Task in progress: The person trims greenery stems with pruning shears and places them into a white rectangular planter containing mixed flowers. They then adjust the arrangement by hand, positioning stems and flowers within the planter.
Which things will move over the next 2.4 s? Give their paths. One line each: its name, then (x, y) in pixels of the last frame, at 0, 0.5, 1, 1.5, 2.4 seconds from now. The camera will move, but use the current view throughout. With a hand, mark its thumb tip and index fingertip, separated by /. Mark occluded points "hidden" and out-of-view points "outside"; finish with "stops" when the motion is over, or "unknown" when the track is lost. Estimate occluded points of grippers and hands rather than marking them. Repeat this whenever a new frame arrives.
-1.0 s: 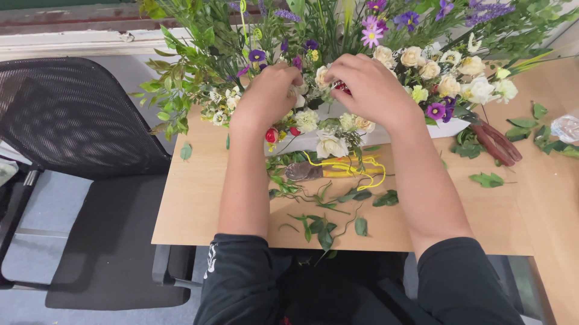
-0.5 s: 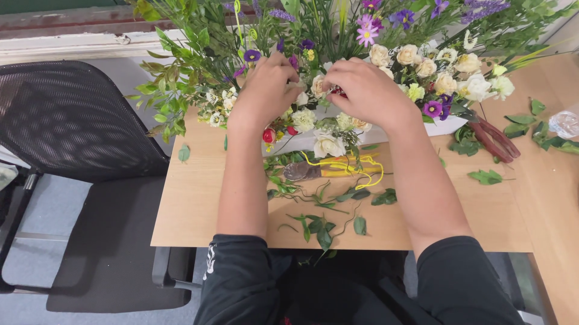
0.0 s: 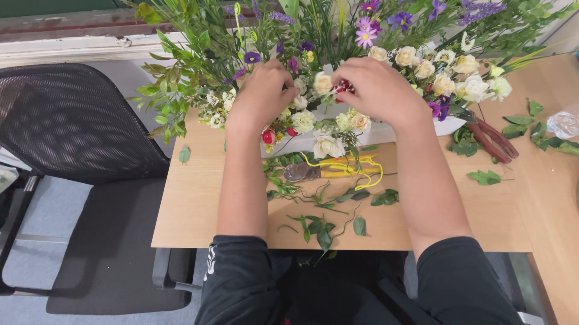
left hand: (296, 89)/(293, 93) (281, 87)/(277, 77) (284, 91)/(277, 81) (284, 92)/(277, 81) (252, 98)/(258, 100)
right hand: (340, 94)/(336, 86) (375, 67)/(370, 56) (393, 47)/(385, 28) (431, 32)/(422, 14) (321, 83)/(319, 69)

